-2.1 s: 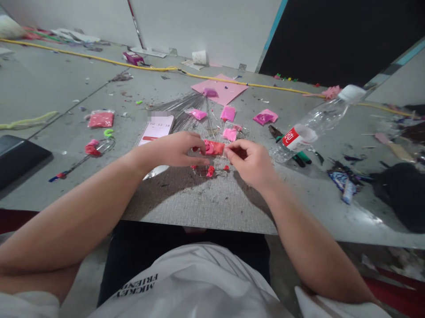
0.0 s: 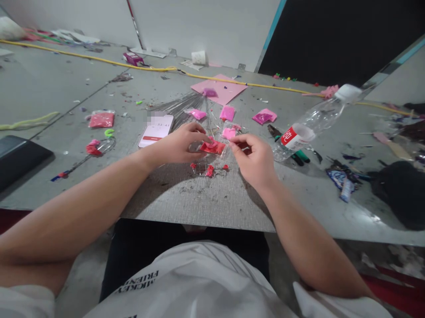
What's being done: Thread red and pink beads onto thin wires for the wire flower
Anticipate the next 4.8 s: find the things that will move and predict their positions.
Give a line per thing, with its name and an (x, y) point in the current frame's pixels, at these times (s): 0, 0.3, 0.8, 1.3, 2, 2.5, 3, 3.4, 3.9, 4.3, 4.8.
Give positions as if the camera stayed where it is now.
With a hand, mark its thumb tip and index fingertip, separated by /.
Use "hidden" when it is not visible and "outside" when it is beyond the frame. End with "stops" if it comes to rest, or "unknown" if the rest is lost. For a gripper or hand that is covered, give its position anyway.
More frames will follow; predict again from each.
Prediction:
pink clay lump: (210, 141) (208, 143) (208, 143) (208, 143) (208, 144) (201, 131) (201, 131) (201, 131) (203, 142) (203, 154) (203, 157)
wire flower frame with red bits: (210, 171) (210, 171) (210, 167) (207, 162) stops
left hand: (206, 155)/(211, 146) (205, 174)/(204, 159) (205, 172)/(206, 161) (208, 161)/(205, 154) (209, 149)/(208, 143) (204, 139)/(201, 131) (202, 138)/(201, 131) (203, 138)/(201, 131) (207, 153)/(211, 142) (206, 164)/(208, 153) (207, 164)/(210, 156)
right hand: (232, 144)/(229, 144) (231, 142)/(232, 145) (214, 161)/(213, 166) (198, 190)/(197, 189) (195, 189)/(204, 190) (202, 182)/(205, 184) (202, 183)/(206, 186) (199, 189)/(205, 190) (217, 169)/(208, 163) (216, 162)/(213, 162) (216, 162)/(214, 162)

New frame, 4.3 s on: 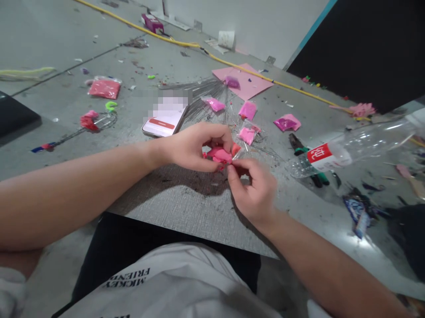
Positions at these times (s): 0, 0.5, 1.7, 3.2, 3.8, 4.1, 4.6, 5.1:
pink clay lump: (220, 155) (219, 158) (227, 142) (236, 128) stops
tiny pink clay bead: hidden hidden (222, 165) (232, 164) (232, 167) (232, 170) (240, 168) (254, 171)
left hand: (220, 167)/(226, 156) (220, 167)/(227, 159) (226, 148)/(236, 141) (229, 169)/(221, 175) (229, 173)/(221, 178) (228, 175)/(219, 178) (233, 170)/(226, 175) (231, 169)/(233, 175)
right hand: (232, 168)/(229, 167) (232, 168)/(229, 167) (224, 170)/(220, 171) (237, 175)/(229, 168) (234, 175)/(229, 171) (232, 177)/(232, 171) (243, 171)/(236, 163) (253, 171)/(239, 178)

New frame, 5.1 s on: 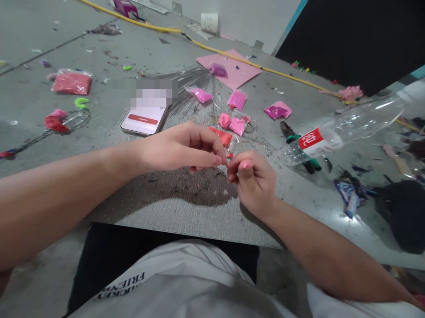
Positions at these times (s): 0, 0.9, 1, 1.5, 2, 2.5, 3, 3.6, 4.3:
tiny pink clay bead: (244, 164) (246, 169) (243, 172) (247, 169) (245, 182) (240, 177) (240, 176) (238, 174) (235, 172)
left hand: (220, 163)/(223, 170) (192, 181)/(186, 187) (193, 183)/(189, 189) (207, 184)/(204, 191) (245, 170)/(234, 178) (240, 172)/(232, 177) (243, 175)/(230, 181) (241, 173)/(230, 180) (235, 175)/(230, 177)
right hand: (242, 164)/(229, 172) (241, 169)/(242, 187) (239, 172)/(241, 188) (243, 169)/(243, 184) (245, 183)/(235, 178) (241, 176)/(233, 178) (240, 176)/(232, 176) (238, 177)/(231, 178) (238, 173)/(232, 172)

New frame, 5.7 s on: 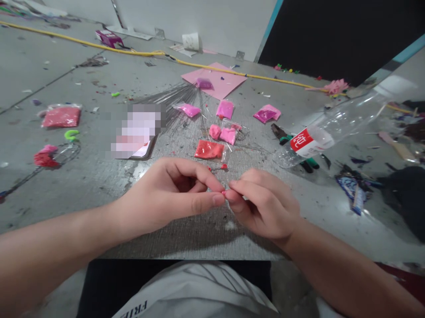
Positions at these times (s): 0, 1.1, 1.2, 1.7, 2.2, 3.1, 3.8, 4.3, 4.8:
tiny pink clay bead: (224, 193) (222, 170) (223, 170) hidden hidden hidden hidden hidden hidden
left hand: (224, 201)/(223, 199) (225, 174)/(210, 185) (224, 173)/(211, 182) (226, 178)/(215, 194) (224, 182)/(210, 194) (199, 152)/(200, 150) (206, 155)/(212, 135) (204, 155)/(209, 148) (203, 155)/(207, 151)
right hand: (227, 195)/(226, 191) (221, 189)/(223, 177) (226, 186)/(222, 177) (213, 190)/(216, 172) (219, 190)/(210, 177) (196, 212)/(206, 211) (198, 201)/(202, 204) (201, 193)/(216, 204) (196, 184)/(212, 195)

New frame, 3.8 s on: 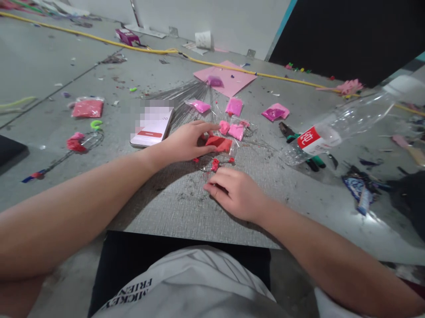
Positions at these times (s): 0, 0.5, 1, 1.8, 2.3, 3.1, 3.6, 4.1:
left hand: (215, 148)/(221, 129) (212, 148)/(217, 142) (212, 148)/(215, 144) (210, 147)/(214, 145) (210, 148)/(216, 141) stops
right hand: (206, 188)/(209, 192) (209, 182)/(222, 193) (204, 174)/(218, 185) (204, 177)/(220, 185) (208, 187)/(201, 182) (210, 187)/(208, 190) (209, 187)/(205, 189) (208, 191)/(206, 193)

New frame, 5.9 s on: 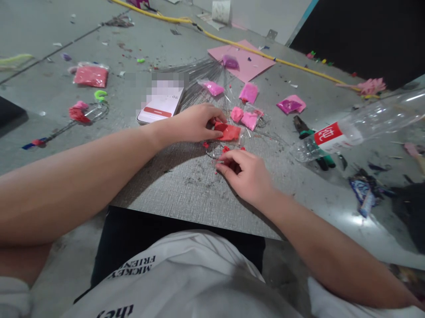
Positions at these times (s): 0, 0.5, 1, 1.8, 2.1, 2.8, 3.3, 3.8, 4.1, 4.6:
pink clay lump: (236, 114) (236, 114) (236, 114) (236, 114) (236, 114) (236, 101) (241, 127) (242, 130) (241, 132) (233, 122)
left hand: (222, 135)/(225, 128) (221, 135)/(225, 127) (219, 135)/(226, 123) (195, 101)/(199, 100) (199, 109)/(205, 105) (239, 113)/(243, 104) (254, 141)/(243, 133) (248, 141)/(248, 132) (248, 143)/(246, 138) (239, 130)/(240, 121)
right hand: (217, 166)/(218, 164) (214, 173)/(214, 168) (209, 178)/(212, 174) (246, 138)/(243, 147) (248, 135)/(246, 148) (253, 137)/(249, 150) (246, 142)/(244, 137) (252, 142)/(247, 141) (251, 144)/(247, 147) (262, 141)/(256, 155)

